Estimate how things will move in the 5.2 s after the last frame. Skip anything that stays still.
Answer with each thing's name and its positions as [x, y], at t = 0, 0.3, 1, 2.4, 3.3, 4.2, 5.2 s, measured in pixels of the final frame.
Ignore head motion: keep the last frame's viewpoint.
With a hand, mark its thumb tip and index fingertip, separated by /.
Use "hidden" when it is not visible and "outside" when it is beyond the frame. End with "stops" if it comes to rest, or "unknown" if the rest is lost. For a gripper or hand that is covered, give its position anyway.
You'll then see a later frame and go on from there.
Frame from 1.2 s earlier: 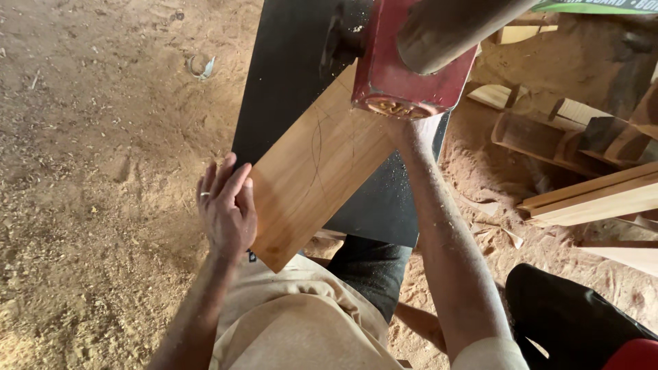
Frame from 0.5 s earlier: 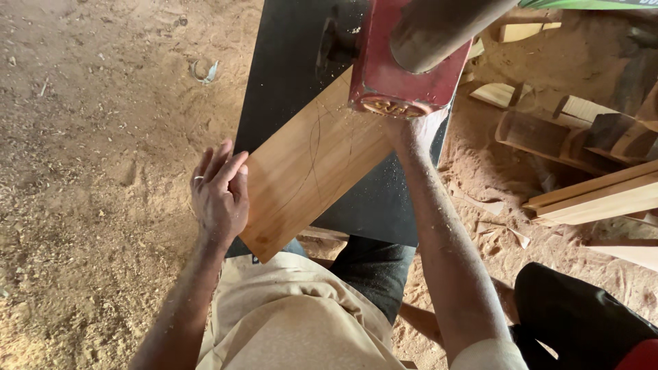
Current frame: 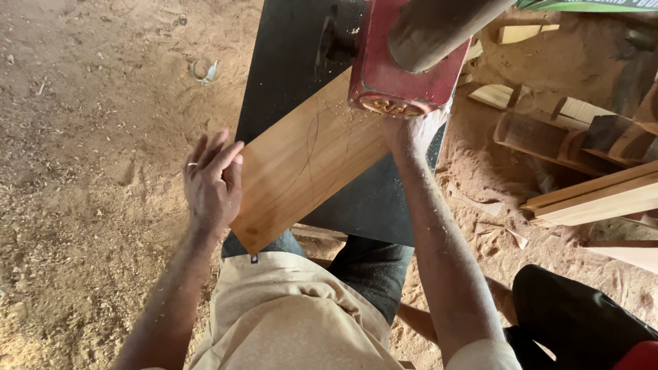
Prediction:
left hand: [239, 157]/[240, 143] [237, 152]/[238, 138] [238, 150]/[238, 137] [264, 159]/[259, 139] [274, 169]/[268, 149] stops
right hand: [389, 104]/[405, 98] [390, 102]/[405, 99] [389, 96]/[403, 93] [393, 95]/[425, 83] [391, 85]/[410, 65] [397, 76]/[423, 54] [407, 69]/[423, 56]

